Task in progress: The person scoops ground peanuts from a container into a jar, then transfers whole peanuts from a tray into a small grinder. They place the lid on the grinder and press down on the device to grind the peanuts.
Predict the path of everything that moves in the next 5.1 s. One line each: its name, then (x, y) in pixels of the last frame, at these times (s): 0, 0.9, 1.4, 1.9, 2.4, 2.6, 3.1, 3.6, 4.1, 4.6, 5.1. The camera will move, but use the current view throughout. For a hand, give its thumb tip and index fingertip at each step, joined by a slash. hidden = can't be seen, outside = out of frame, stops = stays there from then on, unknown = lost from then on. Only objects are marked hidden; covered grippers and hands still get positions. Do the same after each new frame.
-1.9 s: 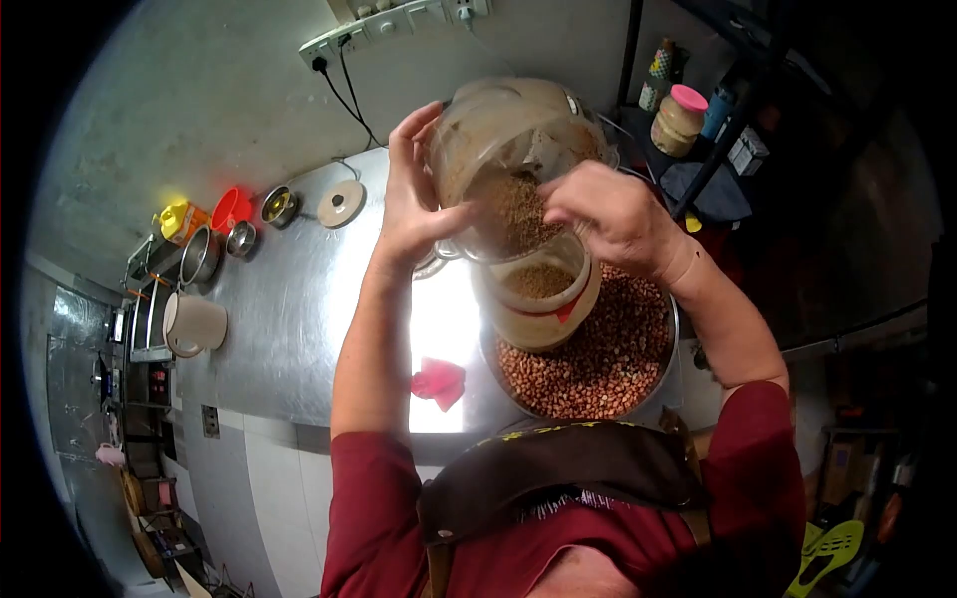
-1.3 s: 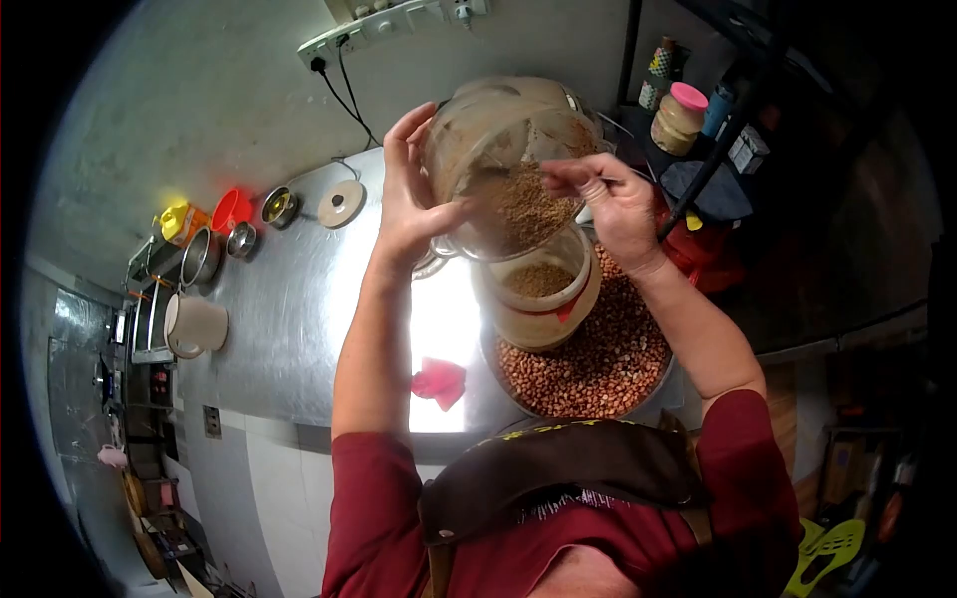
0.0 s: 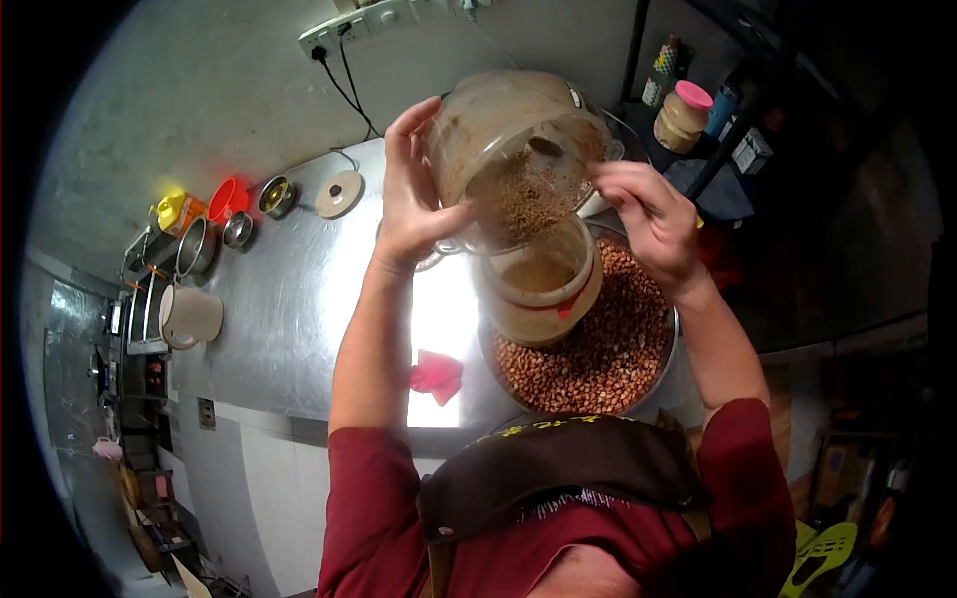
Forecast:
metal spoon: (565, 157) (547, 208) (518, 189) (541, 192) (572, 174) (557, 203) (551, 208) (597, 236) (581, 207) (582, 236) (595, 225)
left hand: (485, 206)/(430, 98) (488, 219)/(432, 106) (490, 207)/(434, 98) (499, 217)/(441, 104) (503, 218)/(445, 103) (488, 221)/(426, 109) (488, 228)/(429, 113) (489, 224)/(427, 110) (487, 217)/(422, 108) (488, 226)/(420, 124) (489, 232)/(401, 129)
right hand: (613, 186)/(608, 184) (579, 229)/(575, 222) (556, 229)/(554, 220) (575, 221)/(570, 208) (607, 221)/(603, 211) (593, 254)/(592, 245) (584, 249)/(580, 236) (637, 262)/(629, 258) (622, 225)/(610, 224) (632, 252)/(621, 255) (645, 232)/(629, 234)

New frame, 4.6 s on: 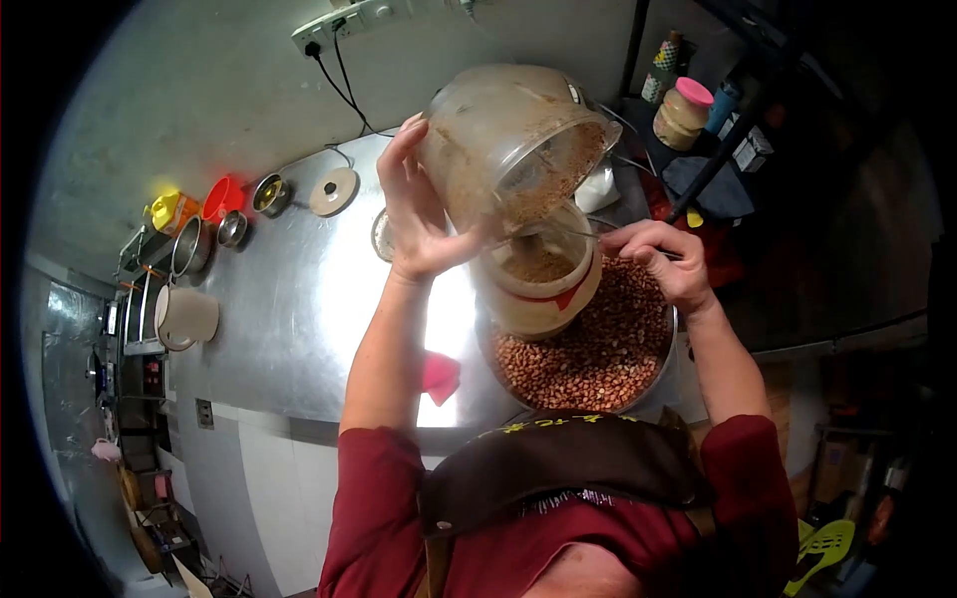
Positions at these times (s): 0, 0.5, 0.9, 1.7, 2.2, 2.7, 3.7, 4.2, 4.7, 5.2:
clear grinder bowl: (508, 152) (500, 153) (503, 150) (404, 186) (391, 322) (380, 318) (372, 317) (372, 317) (372, 317) (383, 330)
metal spoon: (580, 232) (593, 220) (565, 206) (588, 226) (416, 315) (500, 351) (640, 282) stops
grinder blade: hidden hidden hidden hidden hidden hidden (585, 241) (632, 202) (688, 155) (368, 340)
left hand: (489, 226)/(419, 121) (490, 232)/(400, 126) (491, 218)/(405, 123) (351, 240)/(313, 207) (350, 346)/(354, 329) (327, 346)/(337, 337) (470, 379)/(452, 361) (440, 396)/(404, 391) (391, 360)/(367, 352) (399, 380)/(379, 368)
right hand: (634, 252)/(623, 254) (648, 232)/(632, 234) (633, 227)/(612, 225) (664, 225)/(638, 230) (430, 322)/(418, 322) (527, 358)/(511, 359) (603, 253)/(605, 244) (594, 244)/(596, 234) (707, 169)/(707, 156) (381, 330)/(380, 327)

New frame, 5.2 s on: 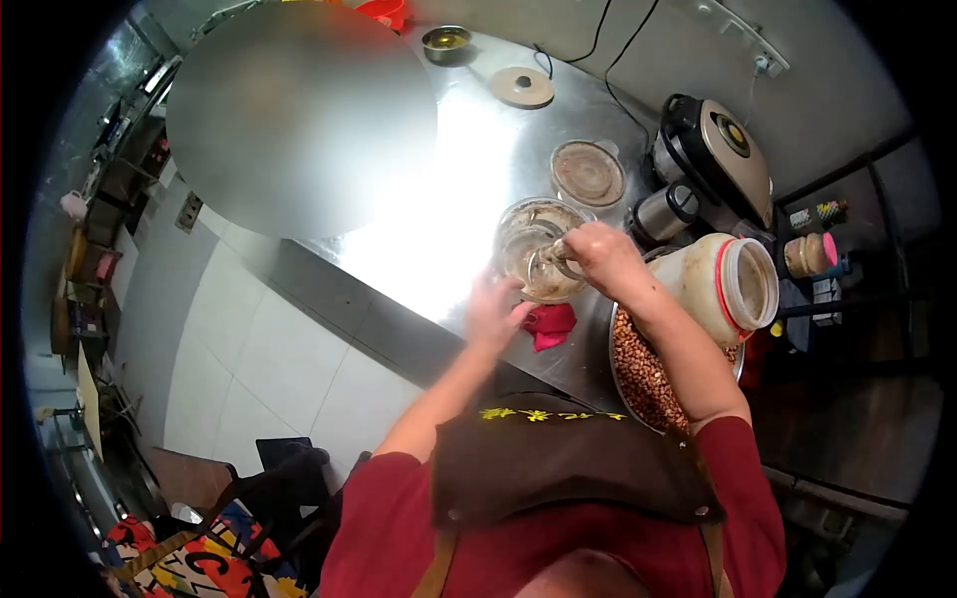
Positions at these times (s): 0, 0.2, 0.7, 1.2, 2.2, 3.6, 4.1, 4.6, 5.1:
clear grinder bowl: (541, 248) (540, 249) (559, 257) stops
handful of peanuts: hidden hidden hidden hidden (684, 376) hidden (678, 377) (621, 291) (659, 346)
left hand: (527, 306)/(518, 283) (528, 305)/(520, 283) (545, 311)/(536, 291) (626, 367)/(627, 321) (690, 349)/(690, 344) (662, 369)/(654, 347) (687, 350)/(686, 345) (620, 255)/(620, 245) (628, 314)/(628, 302)
right hand: (575, 253)/(577, 250) (563, 248)/(561, 248) (557, 262)/(559, 257) (691, 377)/(703, 369) (700, 355)/(694, 344) (688, 380)/(698, 372) (694, 355)/(689, 344) (636, 261)/(629, 244) (670, 350)/(670, 348)

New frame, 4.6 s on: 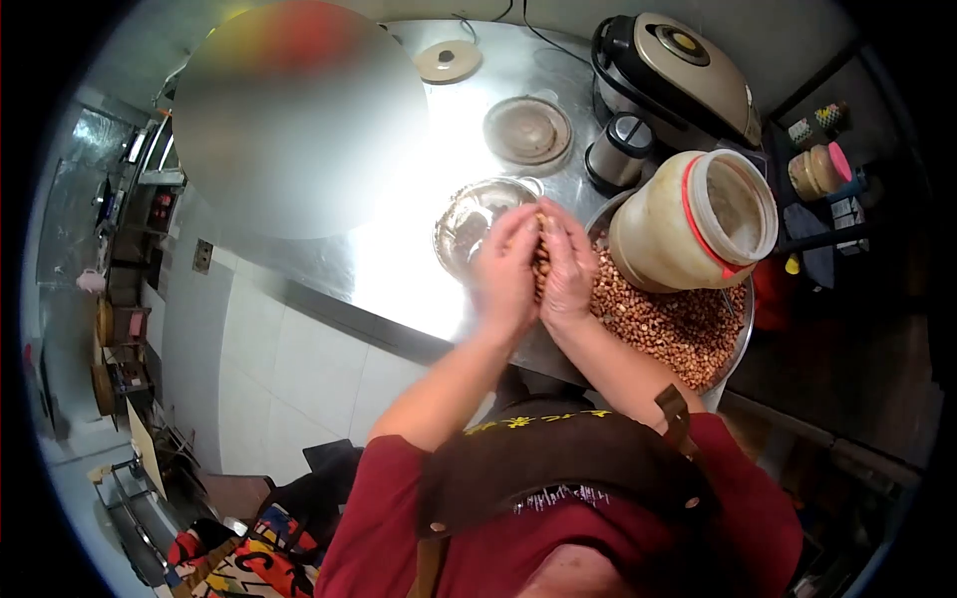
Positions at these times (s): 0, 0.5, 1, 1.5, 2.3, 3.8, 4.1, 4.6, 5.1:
handful of peanuts: (541, 262) (625, 312) (674, 344) (643, 330) hidden (496, 217) (578, 271) (662, 335) hidden
left hand: (529, 221)/(533, 208) (579, 282)/(578, 267) (674, 322)/(668, 306) (641, 290)/(640, 282) (618, 343)/(618, 313) (474, 209)/(486, 189) (478, 231)/(477, 227) (468, 235)/(468, 223) (458, 238)/(461, 223)
right hand: (551, 223)/(543, 205) (637, 316)/(635, 313) (686, 317)/(683, 306) (655, 298)/(647, 282) (676, 321)/(677, 320) (499, 228)/(501, 204) (628, 318)/(634, 309) (658, 322)/(654, 316) (504, 237)/(503, 214)

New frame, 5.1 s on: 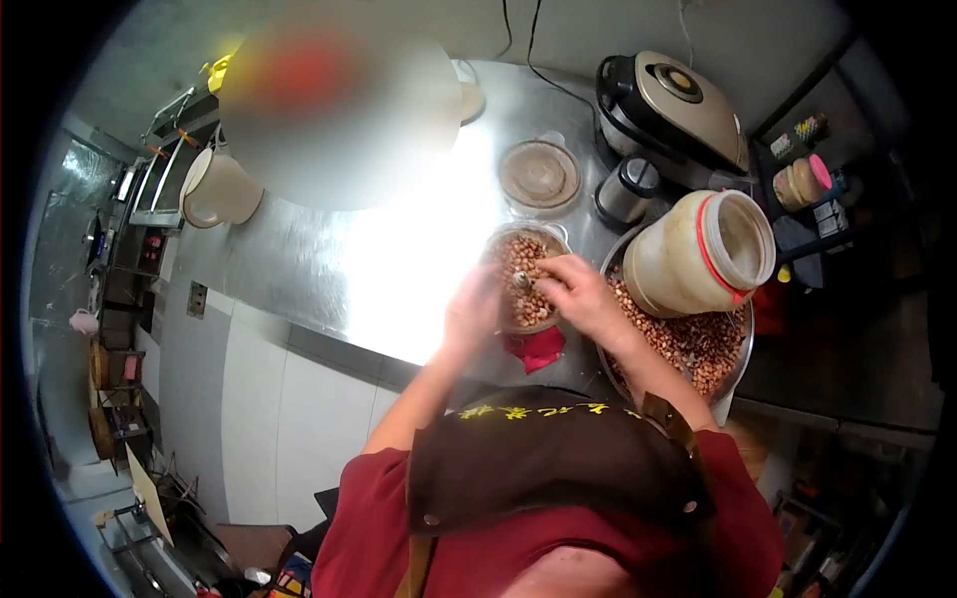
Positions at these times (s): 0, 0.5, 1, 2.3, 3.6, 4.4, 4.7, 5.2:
clear grinder bowl: (526, 277) (514, 271) (516, 273) (513, 281) (475, 268) stops
clear round grinder lid: (538, 176) (539, 175) (537, 164) (512, 273) (475, 262) stops
steel and black grinder motor: (627, 191) (627, 191) (627, 191) (627, 191) (494, 240) (459, 247) (455, 254) (471, 247)
left hand: (494, 286)/(496, 271) (477, 277)/(479, 262) (468, 266)/(467, 252) (503, 324)/(458, 271) (506, 318)/(451, 244) stops
right hand: (542, 284)/(539, 261) (566, 197)/(568, 210) (566, 168)/(568, 171) (542, 280)/(568, 231) (503, 271)/(510, 170) (450, 269)/(453, 190) (438, 263)/(436, 223) (490, 259)/(489, 253)

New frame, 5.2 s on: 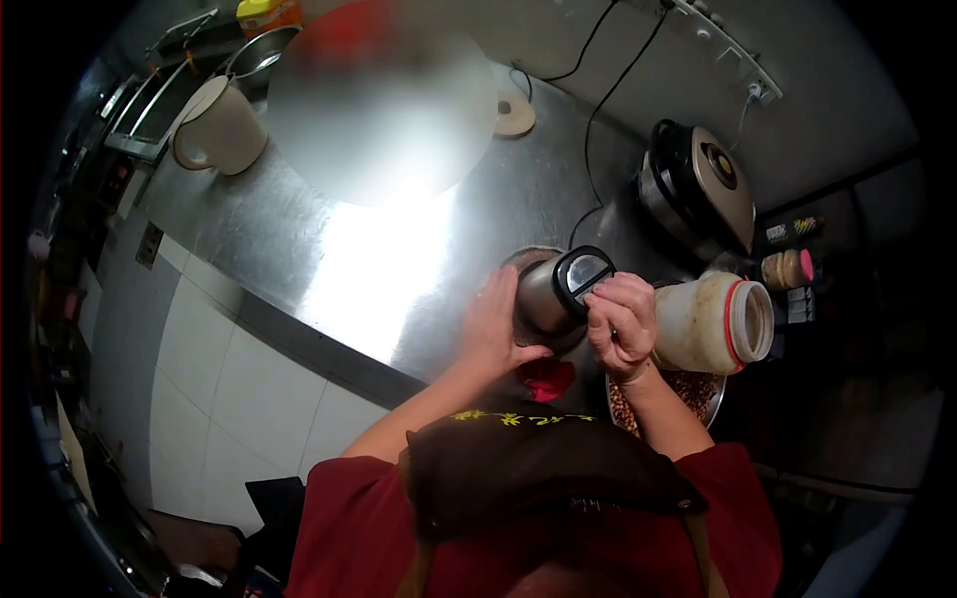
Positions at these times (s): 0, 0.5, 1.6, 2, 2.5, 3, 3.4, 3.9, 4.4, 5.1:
pink cloth: (546, 378) (546, 378) (546, 378) (543, 377) (439, 304) (427, 307) stops
left hand: (543, 352)/(509, 270) (543, 351)/(511, 272) (534, 385)/(537, 368) (534, 396)/(538, 388) (439, 312)/(432, 294) (537, 353)/(503, 271) stops
right hand: (589, 308)/(591, 303) (589, 302)/(594, 305) (591, 300)/(596, 304) (591, 299)/(594, 304) (590, 299)/(595, 302) (591, 312)/(592, 304) (595, 298)/(594, 300) (565, 285)/(571, 266) (568, 284)/(573, 275) (561, 292)/(573, 270)

